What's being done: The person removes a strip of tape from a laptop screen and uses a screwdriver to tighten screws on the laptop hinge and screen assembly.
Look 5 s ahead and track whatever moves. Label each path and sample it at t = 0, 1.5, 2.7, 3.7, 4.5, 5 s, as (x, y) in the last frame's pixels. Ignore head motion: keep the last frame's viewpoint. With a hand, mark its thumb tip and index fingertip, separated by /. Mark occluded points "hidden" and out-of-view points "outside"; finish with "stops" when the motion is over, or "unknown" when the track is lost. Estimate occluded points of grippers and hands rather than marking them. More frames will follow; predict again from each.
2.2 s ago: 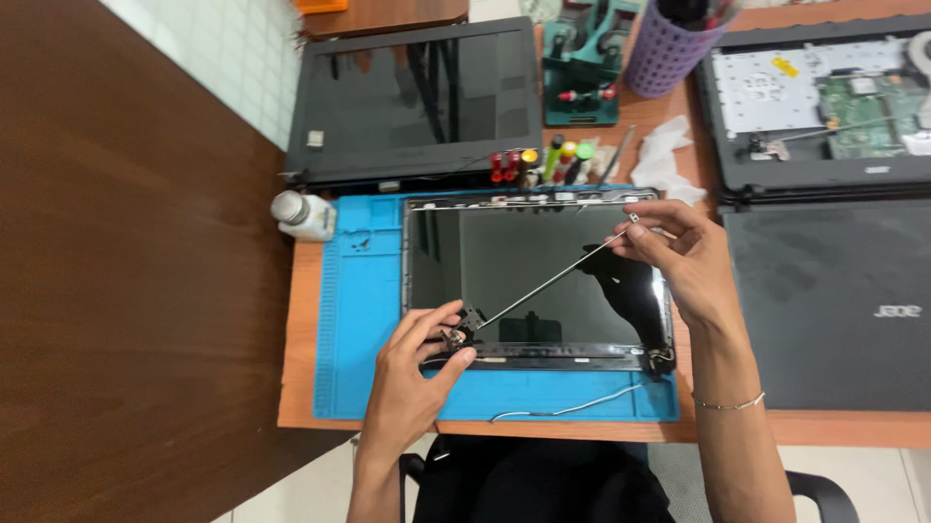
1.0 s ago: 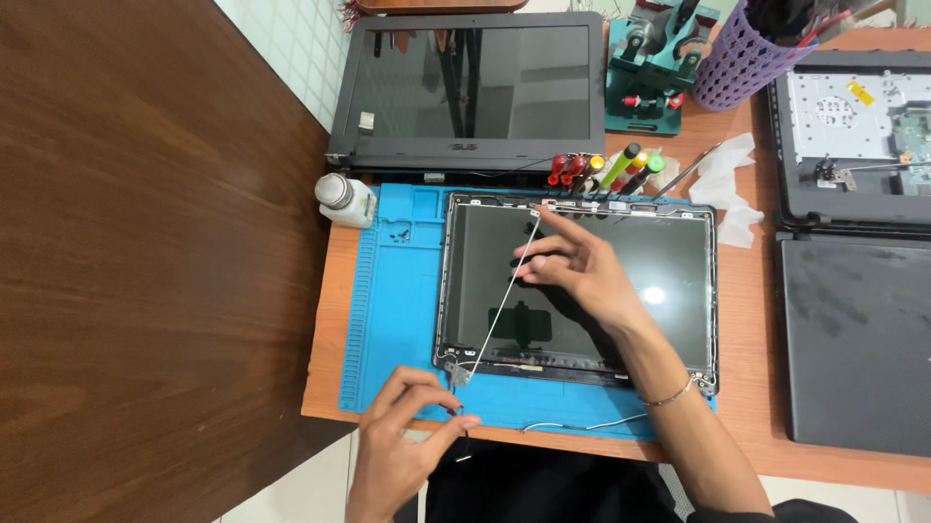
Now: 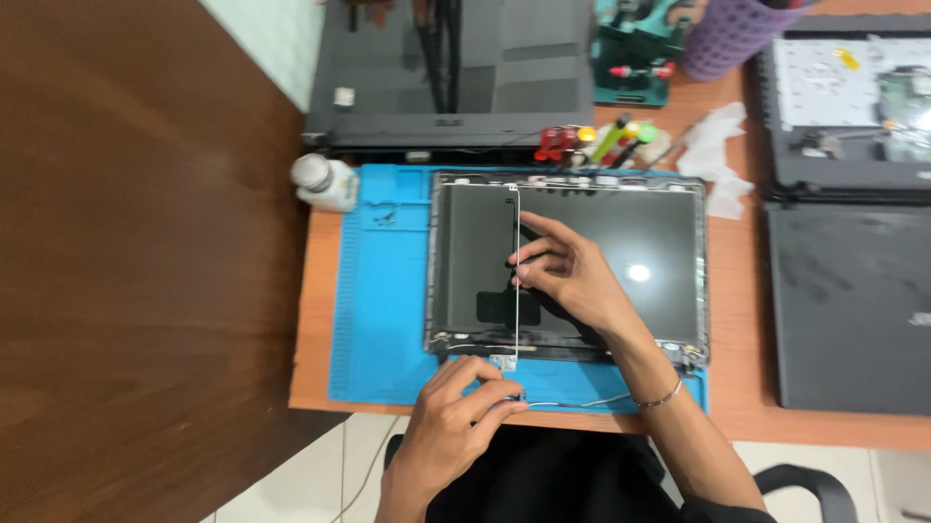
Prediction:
metal hinge bracket with long thin arm: (516, 298) (687, 309) (908, 169) (888, 152) (875, 140) (875, 140)
metal hinge bracket with long thin arm: (870, 135) (870, 135) (870, 135) (870, 135) (913, 125) outside
left hand: (523, 405)/(516, 392) (729, 412)/(727, 392) (894, 155)/(894, 139) (876, 89)/(860, 94) (877, 86)/(871, 75) outside/(920, 53)
right hand: (522, 270)/(522, 217) (710, 280)/(718, 243) outside outside outside outside

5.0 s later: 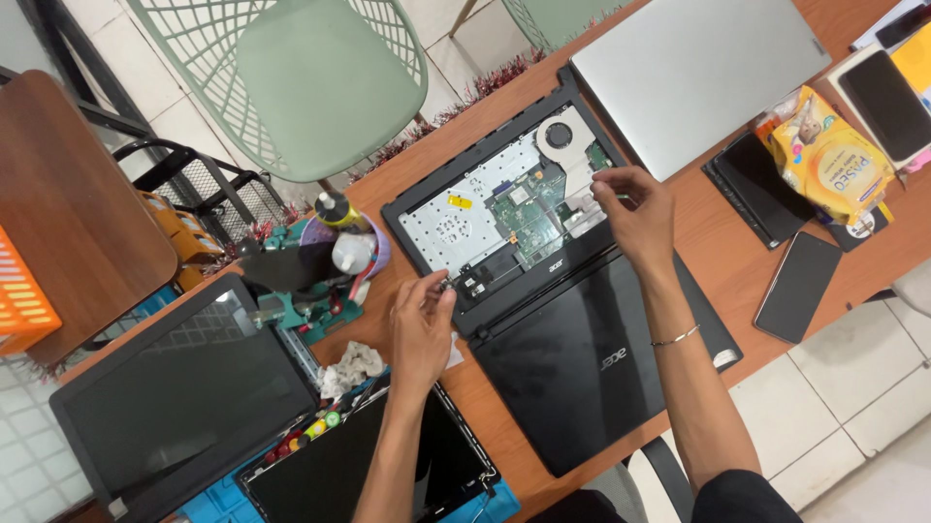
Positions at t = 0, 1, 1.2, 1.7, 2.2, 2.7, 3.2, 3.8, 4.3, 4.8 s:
metal hinge bracket with long thin arm: (516, 235) (411, 442) (376, 496) outside outside outside stops
left hand: (450, 291)/(447, 273) outside outside outside outside outside outside outside outside outside
right hand: (596, 185)/(597, 178) (462, 393)/(462, 377) (416, 437)/(413, 424) (327, 503)/(314, 484) (279, 519)/(261, 503) (265, 504)/(247, 506) (269, 504)/(246, 503) (269, 503)/(252, 502) (267, 513)/(250, 506) (268, 516)/(248, 505)

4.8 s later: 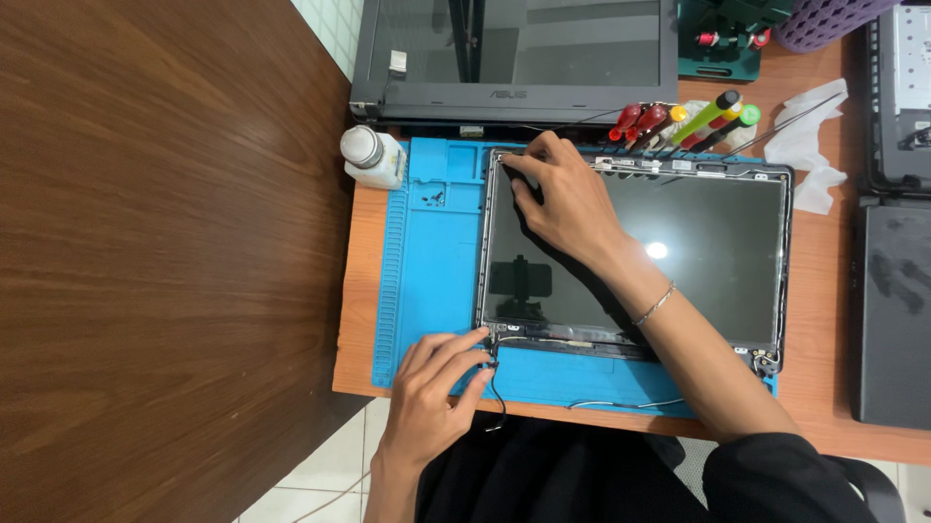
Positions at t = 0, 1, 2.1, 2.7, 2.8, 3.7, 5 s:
left hand: (489, 373)/(486, 360) (476, 323)/(485, 298) (480, 284)/(486, 259) (478, 277)/(485, 259) (479, 278)/(485, 260) (485, 323)/(485, 272) (485, 334)/(473, 269)
right hand: (517, 187)/(507, 159) (503, 196)/(504, 156) (521, 183)/(510, 161) (546, 192)/(511, 157) (546, 194)/(508, 157) (544, 195)/(503, 156) (503, 329)/(492, 281)

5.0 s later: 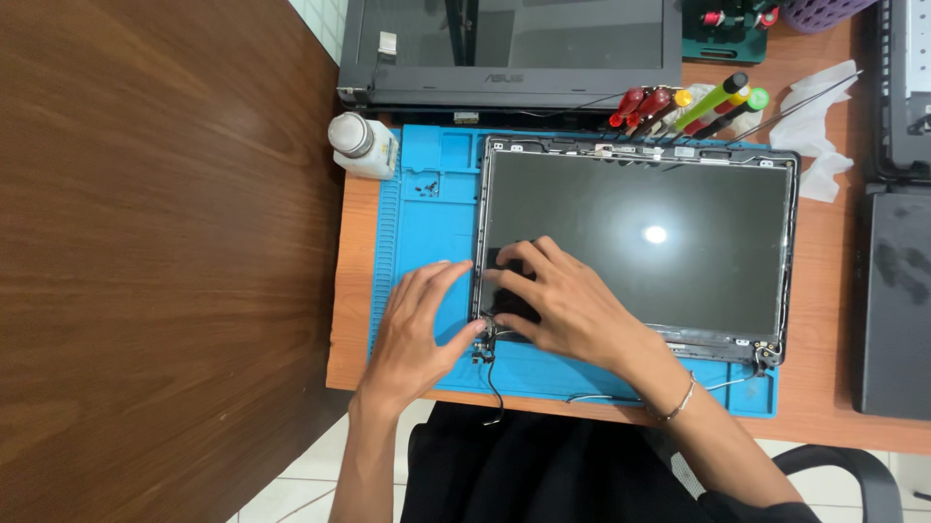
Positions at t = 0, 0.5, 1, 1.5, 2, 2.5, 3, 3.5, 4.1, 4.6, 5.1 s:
left hand: (481, 329)/(467, 262) (483, 331)/(467, 263) (462, 282)/(459, 278) (477, 254)/(472, 224) (468, 246)/(470, 223) (468, 251)/(470, 228) (468, 252)/(470, 230) (469, 248)/(473, 227) (480, 248)/(477, 225) (481, 248)/(481, 224) (476, 250)/(473, 228)
right hand: (500, 324)/(488, 275) (497, 328)/(490, 279) (578, 285)/(580, 273) (787, 256)/(815, 225) (806, 252)/(808, 229) (805, 256)/(812, 232) (809, 255)/(815, 232) (804, 252)/(809, 228) (803, 253)/(809, 225) (808, 256)/(813, 233) (807, 249)/(816, 222)

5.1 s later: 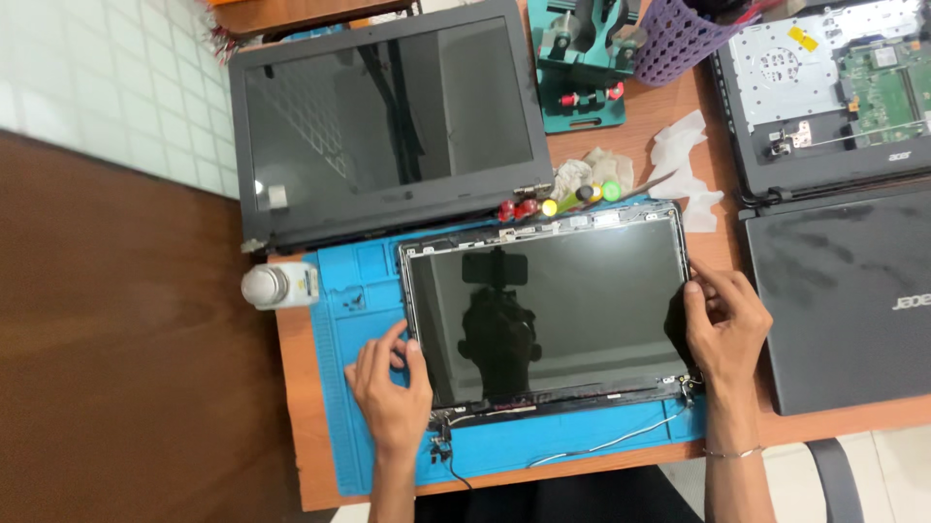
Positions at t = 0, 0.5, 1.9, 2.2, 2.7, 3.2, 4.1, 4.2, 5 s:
right hand: (695, 282)/(696, 258) (671, 302)/(683, 272) (684, 300)/(684, 268) (681, 303)/(683, 268) (673, 299)/(679, 268) (674, 303)/(681, 270) (679, 318)/(693, 275) (679, 319)/(692, 274) (682, 315)/(684, 281)

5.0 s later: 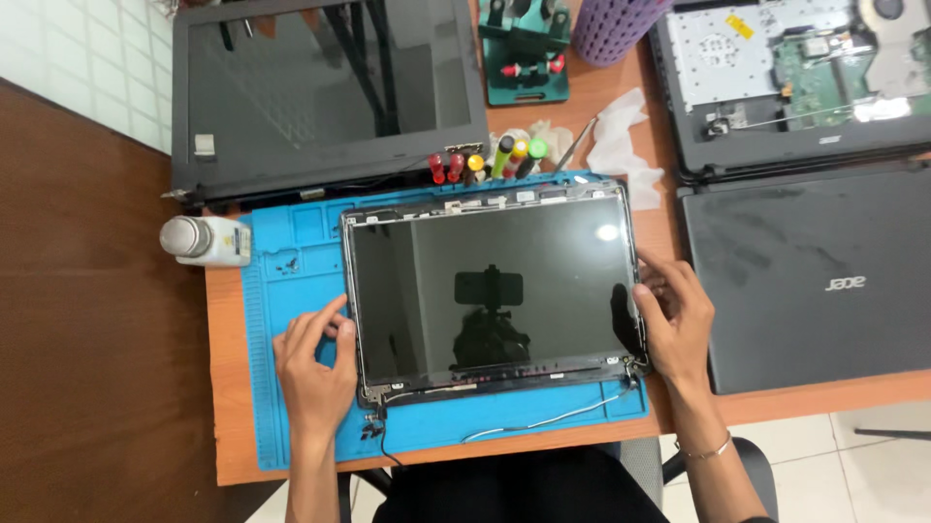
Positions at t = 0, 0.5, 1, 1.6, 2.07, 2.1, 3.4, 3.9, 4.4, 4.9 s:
left hand: (349, 324)/(345, 301) (355, 324)/(352, 301) (360, 326)/(355, 301) (355, 317)/(351, 292) (361, 330)/(356, 305) (361, 331)/(356, 305) (363, 322)/(359, 299) (355, 302)/(349, 324) (366, 310)/(359, 291) (434, 263)/(426, 265)
right hand: (638, 289)/(640, 254) (633, 288)/(643, 251) (633, 291)/(646, 256) (628, 279)/(643, 240) (632, 291)/(643, 253) (632, 291)/(643, 253) (628, 288)/(643, 248) (640, 283)/(651, 254) (620, 265)/(629, 238) (537, 231)/(540, 209)

